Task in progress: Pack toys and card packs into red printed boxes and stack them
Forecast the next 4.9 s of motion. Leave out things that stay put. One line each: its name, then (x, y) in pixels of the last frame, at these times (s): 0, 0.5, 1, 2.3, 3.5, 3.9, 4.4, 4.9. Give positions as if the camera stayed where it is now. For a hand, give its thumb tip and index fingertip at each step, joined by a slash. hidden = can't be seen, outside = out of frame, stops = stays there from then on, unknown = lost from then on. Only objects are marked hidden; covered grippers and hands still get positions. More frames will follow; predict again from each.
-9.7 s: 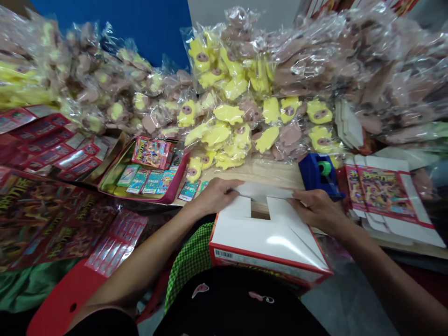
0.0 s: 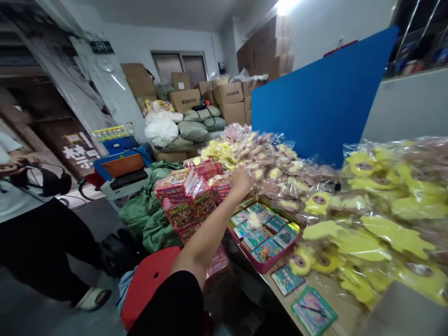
pair of red printed boxes: (221, 187) (235, 182) hidden hidden hidden hidden hidden hidden
bunch of three red printed boxes: (175, 184) (175, 184) hidden hidden hidden (188, 189) (279, 243) (385, 278)
left hand: (255, 178)/(244, 173) (245, 183)/(230, 173) unknown

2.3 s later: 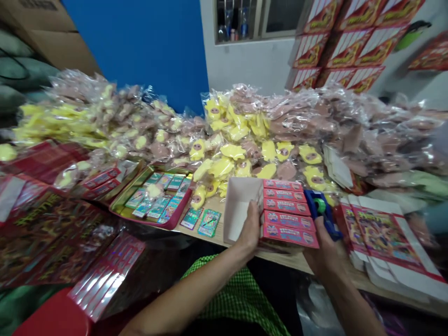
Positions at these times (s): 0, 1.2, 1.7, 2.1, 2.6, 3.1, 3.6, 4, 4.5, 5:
bunch of three red printed boxes: (284, 196) hidden hidden (276, 192) (276, 192) (276, 192) (276, 192) hidden hidden hidden
pair of red printed boxes: (289, 230) hidden hidden (277, 228) stops
bunch of three red printed boxes: hidden hidden outside (159, 200) (227, 179) (232, 183) (237, 186) (245, 189) (252, 188) (253, 192)
right hand: (314, 221)/(285, 205) (66, 221)/(82, 217) unknown

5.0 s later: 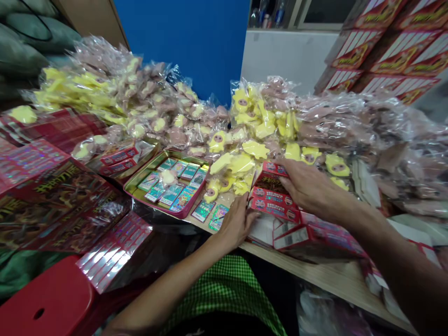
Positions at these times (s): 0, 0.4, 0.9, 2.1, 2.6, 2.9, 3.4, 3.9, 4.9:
bunch of three red printed boxes: (274, 194) (272, 203) (274, 198) (276, 190) stops
pair of red printed boxes: (119, 161) (119, 161) (119, 161) (119, 161) (123, 156) (156, 168) (254, 202) (260, 205) (272, 210)
left hand: (257, 214)/(252, 191) (259, 223)/(247, 192) (266, 215)/(259, 189) (153, 134)/(148, 129) (129, 129)/(128, 133) unknown
right hand: (283, 176)/(274, 168) (281, 184)/(278, 184) (276, 182)/(273, 181) unknown

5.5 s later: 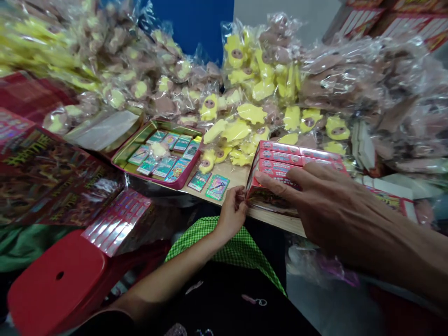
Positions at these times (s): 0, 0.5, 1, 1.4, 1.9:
red and white display carton: (287, 189) (289, 185) (291, 187) (298, 189) (286, 185)
left hand: (244, 205)/(246, 192) (246, 207)/(246, 195) (245, 168)/(252, 158) (297, 173)/(297, 153) (293, 174)/(295, 157)
right hand: (305, 202)/(260, 181) (304, 204)/(262, 185) (285, 183)/(282, 158) (323, 163)/(319, 143) (306, 186)/(308, 161)

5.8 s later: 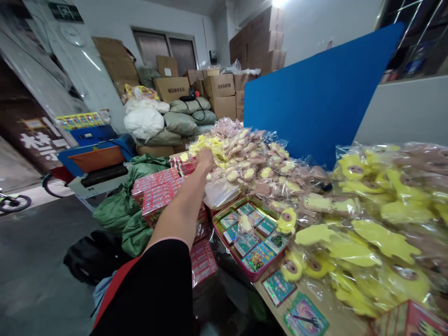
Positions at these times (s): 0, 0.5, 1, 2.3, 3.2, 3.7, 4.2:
red and white display carton: (406, 322) (406, 322) (406, 322) outside outside stops
clear plastic bag: (218, 191) (204, 143) hidden hidden outside outside outside
left hand: (215, 156)/(210, 154) (194, 108)/(199, 108) unknown

